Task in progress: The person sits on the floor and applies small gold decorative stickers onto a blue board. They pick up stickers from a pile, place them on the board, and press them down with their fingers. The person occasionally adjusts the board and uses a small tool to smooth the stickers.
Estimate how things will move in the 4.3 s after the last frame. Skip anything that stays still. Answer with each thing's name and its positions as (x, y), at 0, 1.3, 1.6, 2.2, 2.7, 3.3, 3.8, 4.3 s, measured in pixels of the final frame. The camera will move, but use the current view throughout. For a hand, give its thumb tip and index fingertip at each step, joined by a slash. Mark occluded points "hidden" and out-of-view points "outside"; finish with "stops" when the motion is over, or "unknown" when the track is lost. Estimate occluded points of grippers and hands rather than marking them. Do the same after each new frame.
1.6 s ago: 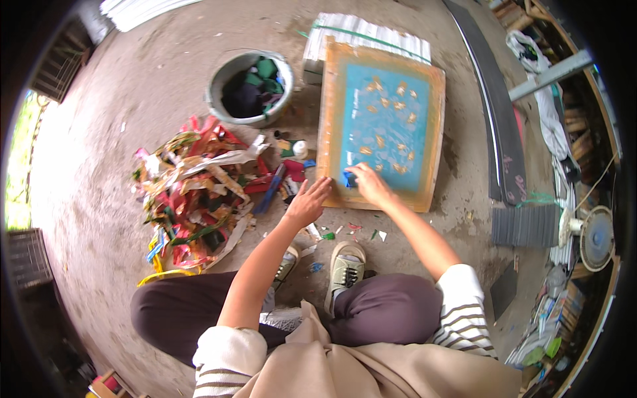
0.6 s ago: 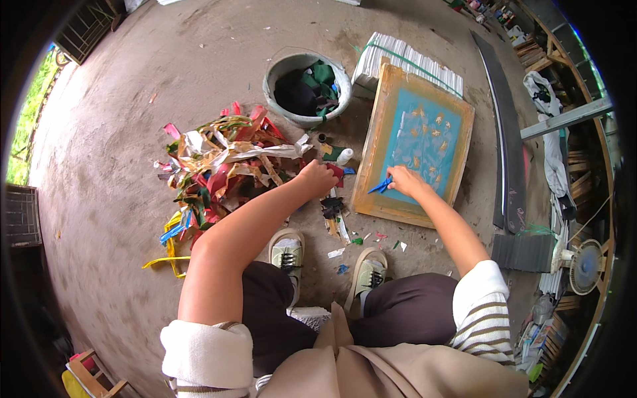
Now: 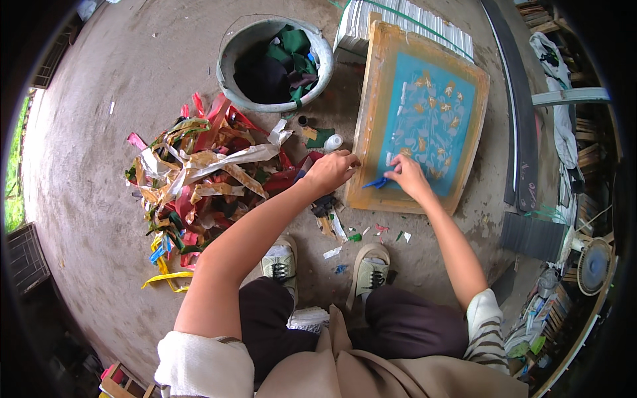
small blue cloth scrap: (376, 183) (380, 145) (373, 156) (378, 164) (384, 171) (371, 162) stops
left hand: (354, 173)/(358, 163) (356, 153)/(348, 149) (367, 165)/(360, 143) (356, 145)/(353, 147) (376, 161)/(362, 154) (363, 145)/(356, 141) (364, 145)/(363, 146) (328, 166)/(319, 145)
right hand: (388, 171)/(395, 167) (393, 142)/(397, 142) (381, 151)/(383, 145) (383, 155)/(382, 153) (386, 160)/(388, 160) (376, 170)/(377, 164) (379, 158)/(379, 153) (377, 155)/(384, 148)

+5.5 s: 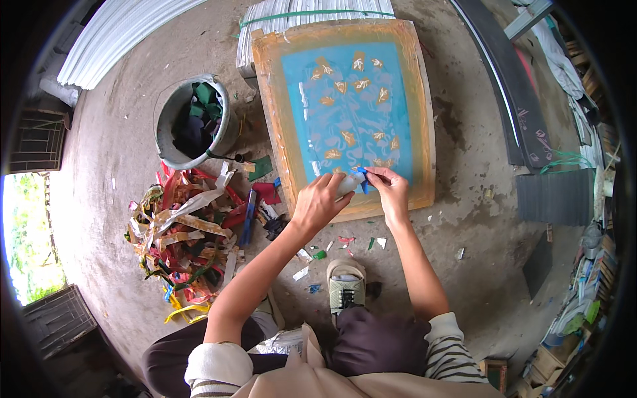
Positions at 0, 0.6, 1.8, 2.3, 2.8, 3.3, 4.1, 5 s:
small blue cloth scrap: (364, 179) (367, 177) (384, 155) (384, 173) (370, 157) (372, 151) (375, 153) (384, 162)
small white plastic bottle: (349, 183) (312, 171) (255, 171) stops
left hand: (351, 194)/(342, 178) (319, 178)/(306, 167) (265, 169)/(242, 165) (294, 188)/(275, 175) (303, 180)/(291, 165) (303, 178)/(290, 165) stops
right hand: (368, 173)/(365, 169) (371, 172)/(369, 165) (383, 170)/(378, 163) (379, 188)/(377, 181) (369, 161)/(372, 165) (370, 151)/(377, 155) (374, 151)/(378, 155) (383, 160)/(389, 163)

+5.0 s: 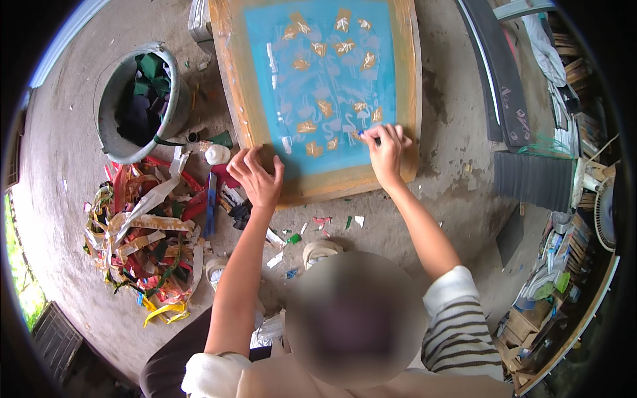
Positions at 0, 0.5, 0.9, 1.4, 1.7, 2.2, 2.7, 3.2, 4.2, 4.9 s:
small blue cloth scrap: (362, 134) (374, 132) (377, 134) (369, 142) (367, 140) (360, 137) (357, 144) (336, 156) (350, 86) (384, 70)
right hand: (362, 132)/(369, 135) (373, 126)/(376, 129) (375, 133)/(381, 135) (368, 142)/(373, 149) (367, 142)/(370, 144) (360, 139)/(363, 142) (358, 142)/(359, 144) (340, 156)/(341, 156) (352, 87)/(355, 88) (382, 82)/(384, 85)

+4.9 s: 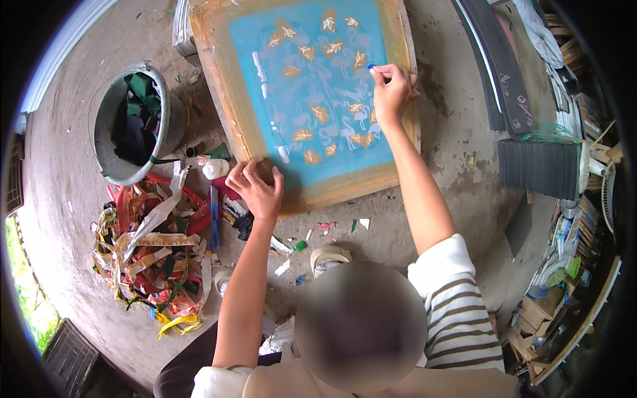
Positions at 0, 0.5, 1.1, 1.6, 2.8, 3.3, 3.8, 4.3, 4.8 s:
small blue cloth scrap: (372, 68) (358, 116) (347, 75) (336, 72) (357, 153) (359, 54) (355, 63) (354, 42) (347, 25)
right hand: (372, 81)/(374, 84) (358, 107)/(363, 111) (347, 78)/(351, 79) (337, 77)/(342, 79) (356, 153)/(359, 155) (359, 54)/(364, 54) (357, 59)/(362, 59) (351, 44)/(358, 45) (348, 32)/(351, 34)

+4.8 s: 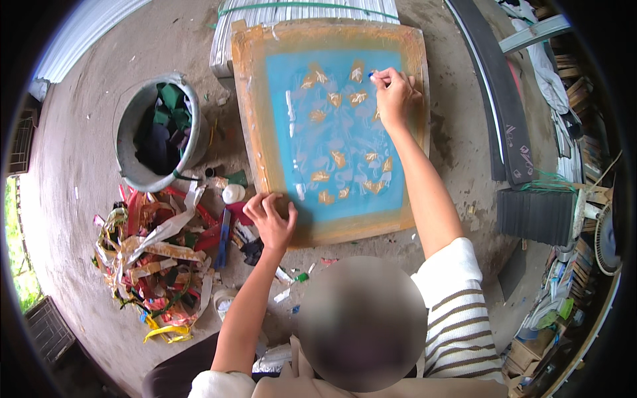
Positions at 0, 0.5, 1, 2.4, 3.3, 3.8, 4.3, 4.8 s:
small blue cloth scrap: (372, 76) (360, 100) (369, 100) (361, 196) (351, 181) (352, 175) (359, 195) (378, 188)
left hand: (289, 205)/(276, 195) (289, 205)/(276, 196) (290, 202)/(276, 193) (291, 204)/(277, 175) (293, 203)/(279, 176) (294, 205)/(280, 177) (293, 205)/(283, 178) (307, 204)/(294, 176)
right hand: (373, 83)/(375, 85) (364, 107)/(367, 110) (370, 99)/(371, 101) (361, 195)/(364, 195) (351, 181)/(355, 184) (353, 175)/(357, 179) (361, 197)/(362, 196) (378, 185)/(382, 186)

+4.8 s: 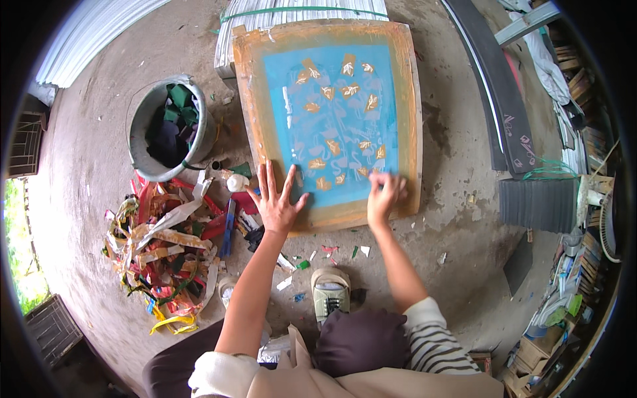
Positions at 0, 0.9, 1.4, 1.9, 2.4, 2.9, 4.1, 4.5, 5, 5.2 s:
small blue cloth scrap: (374, 176) (240, 260) stops
black fabric piece: hidden hidden hidden (187, 125) (164, 196) (187, 214) (155, 284) (165, 274) (130, 243) (133, 247)
blue utility knife: (228, 228) (228, 228) (228, 228) (228, 228) (228, 228) (240, 224) (150, 333) (213, 291) (136, 290) (133, 280)
left hand: (307, 193)/(293, 166) (235, 249)/(237, 242) (193, 207)/(184, 193) (178, 179)/(169, 168) (153, 207)/(139, 187) (179, 211)/(177, 210) (121, 277)/(113, 252) (143, 257)/(144, 245) (121, 245)/(109, 225) (123, 245)/(114, 223)
right hand: (375, 173)/(379, 174) (276, 221)/(268, 214) (195, 150)/(195, 148) (188, 119)/(194, 110) (168, 178)/(164, 175) (239, 220)/(245, 208) (137, 250)/(149, 243) (190, 237)/(207, 231) (160, 261)/(168, 254) (160, 250)/(170, 246)

